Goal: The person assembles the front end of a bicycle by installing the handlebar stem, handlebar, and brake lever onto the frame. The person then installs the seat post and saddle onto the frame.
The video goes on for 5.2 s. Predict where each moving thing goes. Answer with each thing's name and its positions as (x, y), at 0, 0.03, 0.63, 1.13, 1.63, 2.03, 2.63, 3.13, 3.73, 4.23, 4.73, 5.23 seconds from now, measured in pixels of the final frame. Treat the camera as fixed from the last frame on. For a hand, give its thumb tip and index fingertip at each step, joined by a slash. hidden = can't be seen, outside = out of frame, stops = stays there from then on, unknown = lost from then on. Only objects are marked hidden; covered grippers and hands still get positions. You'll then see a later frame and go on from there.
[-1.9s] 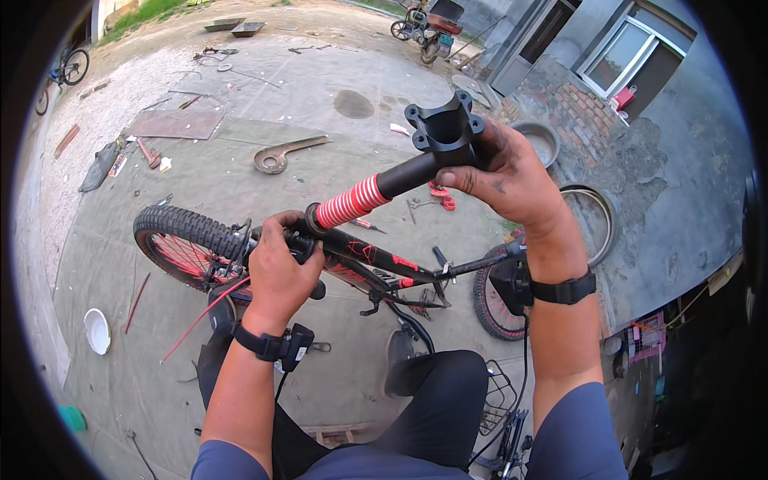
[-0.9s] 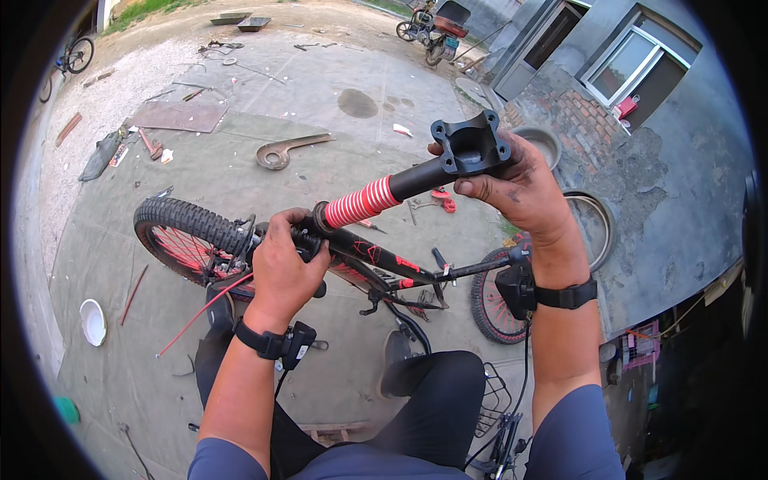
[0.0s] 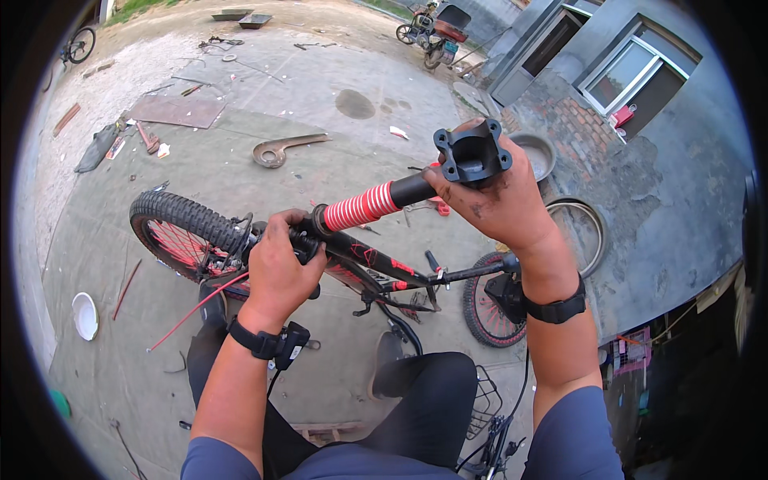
black handlebar stem: (473, 155) (474, 153) (571, 170) (417, 294) (323, 347) (315, 364) (314, 362) (313, 360) (312, 352) (333, 348) (353, 350) (361, 363)
left hand: (319, 247)/(299, 216) (318, 247)/(299, 216) (311, 241)/(290, 212) (313, 241)/(293, 212) (308, 240)/(288, 211) (307, 239)/(284, 210) (313, 233)/(287, 205) stops
right hand: (434, 185)/(449, 147) (436, 183)/(451, 147) (516, 175)/(524, 165) (403, 314)/(394, 287) (316, 362)/(326, 354) (312, 374)/(319, 371) (318, 374)/(320, 358) (319, 371)/(316, 352) (316, 366)/(311, 343) (346, 367)/(340, 335) (363, 368)/(363, 332) (377, 380)/(365, 340)

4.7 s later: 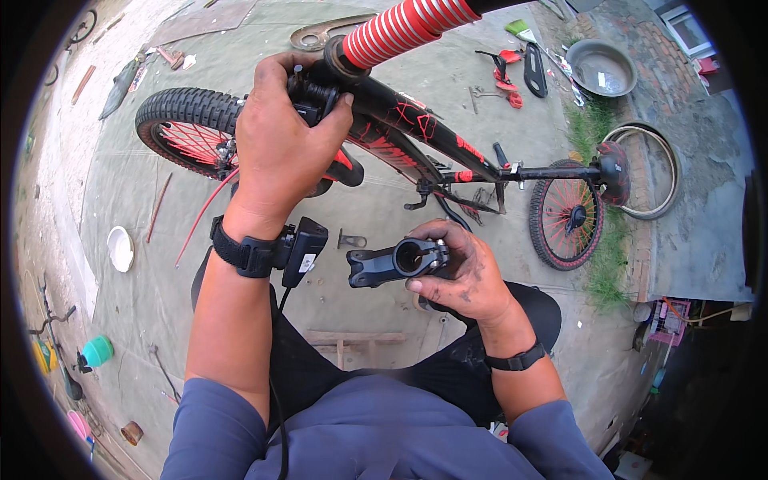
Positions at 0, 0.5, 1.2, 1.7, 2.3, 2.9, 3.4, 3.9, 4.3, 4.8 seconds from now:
black handlebar stem: (395, 262) (401, 285) (447, 287) (451, 282) (453, 295) (456, 290) (447, 232) (454, 228) (453, 225) (447, 214)
right hand: (405, 289)/(410, 238) (421, 314)/(412, 250) (484, 265)/(440, 235) (491, 255)/(437, 267) (500, 266)/(426, 291) (498, 255)/(450, 287) (478, 204)/(443, 203) (481, 204)/(446, 209) (483, 198)/(447, 204) (480, 194)/(444, 197)

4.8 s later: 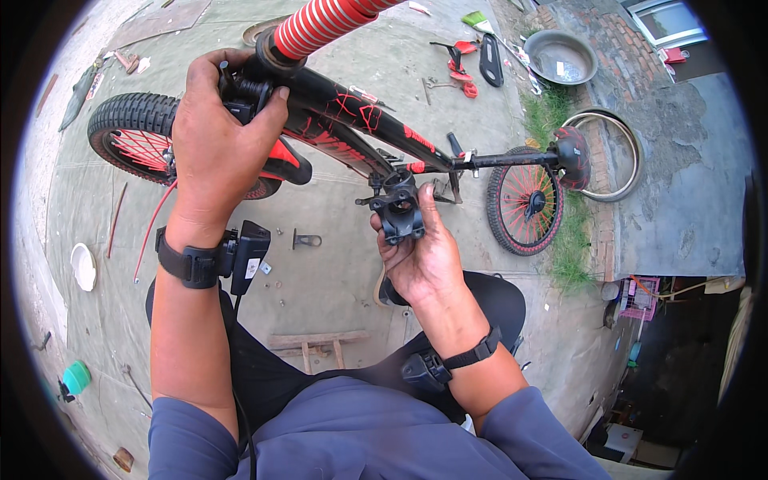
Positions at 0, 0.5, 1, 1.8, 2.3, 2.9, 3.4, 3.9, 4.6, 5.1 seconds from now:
black handlebar stem: (397, 208) (424, 211) (438, 259) (445, 238) (441, 219) (429, 230) (419, 254) (418, 265) (413, 257) (398, 232)
right hand: (431, 185)/(393, 190) (465, 192)/(413, 183) (505, 246)/(417, 210) (494, 248)/(441, 196) (487, 228)/(428, 170) (457, 206)/(419, 190) (449, 214)/(402, 220) (449, 224)/(395, 223) (441, 212)/(393, 220) (423, 215)/(392, 204)

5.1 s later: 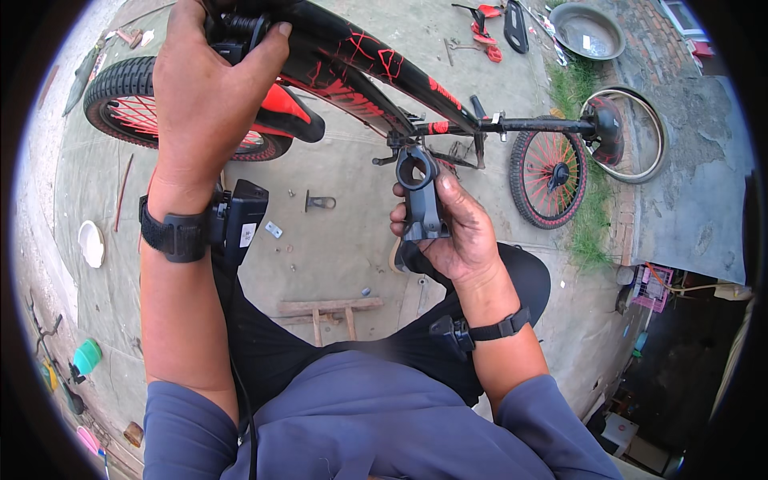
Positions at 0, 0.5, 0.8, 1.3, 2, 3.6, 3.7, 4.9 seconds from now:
black handlebar stem: (420, 194) (415, 186) (413, 184) (412, 184) (406, 187) (399, 187) (399, 185) hidden
right hand: (449, 176)/(413, 163) (436, 186)/(410, 159) (430, 186)/(414, 153) (420, 189)/(418, 150) (434, 174)/(429, 167) (408, 217)/(415, 163) (405, 219)/(414, 165) unknown

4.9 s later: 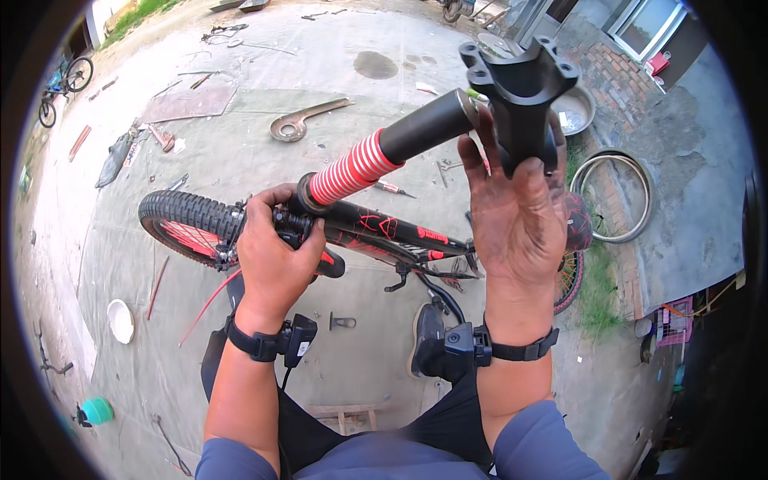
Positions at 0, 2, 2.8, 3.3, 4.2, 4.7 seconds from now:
black handlebar stem: (523, 106) (433, 302) (353, 384) (351, 375) stops
red and white striped spacer stack: (352, 170) (352, 170) (352, 170) (352, 170) (479, 115) (532, 232)
right hand: (534, 168)/(535, 104) (459, 293)/(437, 270) (355, 391)/(347, 375) (389, 246)/(399, 197) (506, 117)/(511, 81) (566, 242)/(548, 169)

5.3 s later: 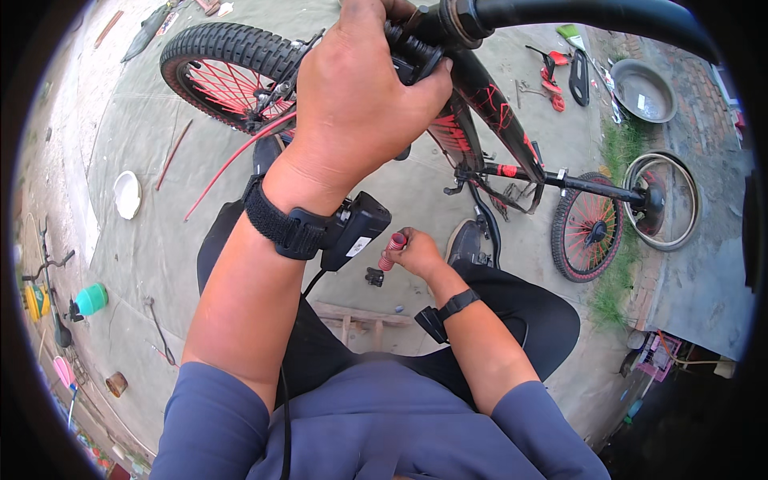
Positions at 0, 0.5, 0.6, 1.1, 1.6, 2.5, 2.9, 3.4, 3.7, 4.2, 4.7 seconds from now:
red and white striped spacer stack: (392, 251) (399, 247) (402, 245) (414, 247) (420, 257) stops
black and red bicycle frame: (492, 110) (484, 103) (484, 104) (485, 106) (489, 116) (495, 112) (494, 107) (470, 118) (476, 105) stops
left hand: (437, 61)/(403, 9) (446, 60)/(407, 5) (452, 62)/(414, 4) (448, 64)/(409, 8) (440, 64)/(397, 11) (433, 83)/(402, 26) stops
right hand: (383, 255)/(397, 240) (396, 251)/(405, 238) (399, 251)/(407, 236) (417, 241)/(425, 223) (503, 198)/(502, 179) (511, 47)/(537, 27) (495, 40)/(510, 24) (443, 49)/(472, 25) (460, 57)/(483, 11) (462, 63)/(497, 17) (467, 67)/(505, 21)

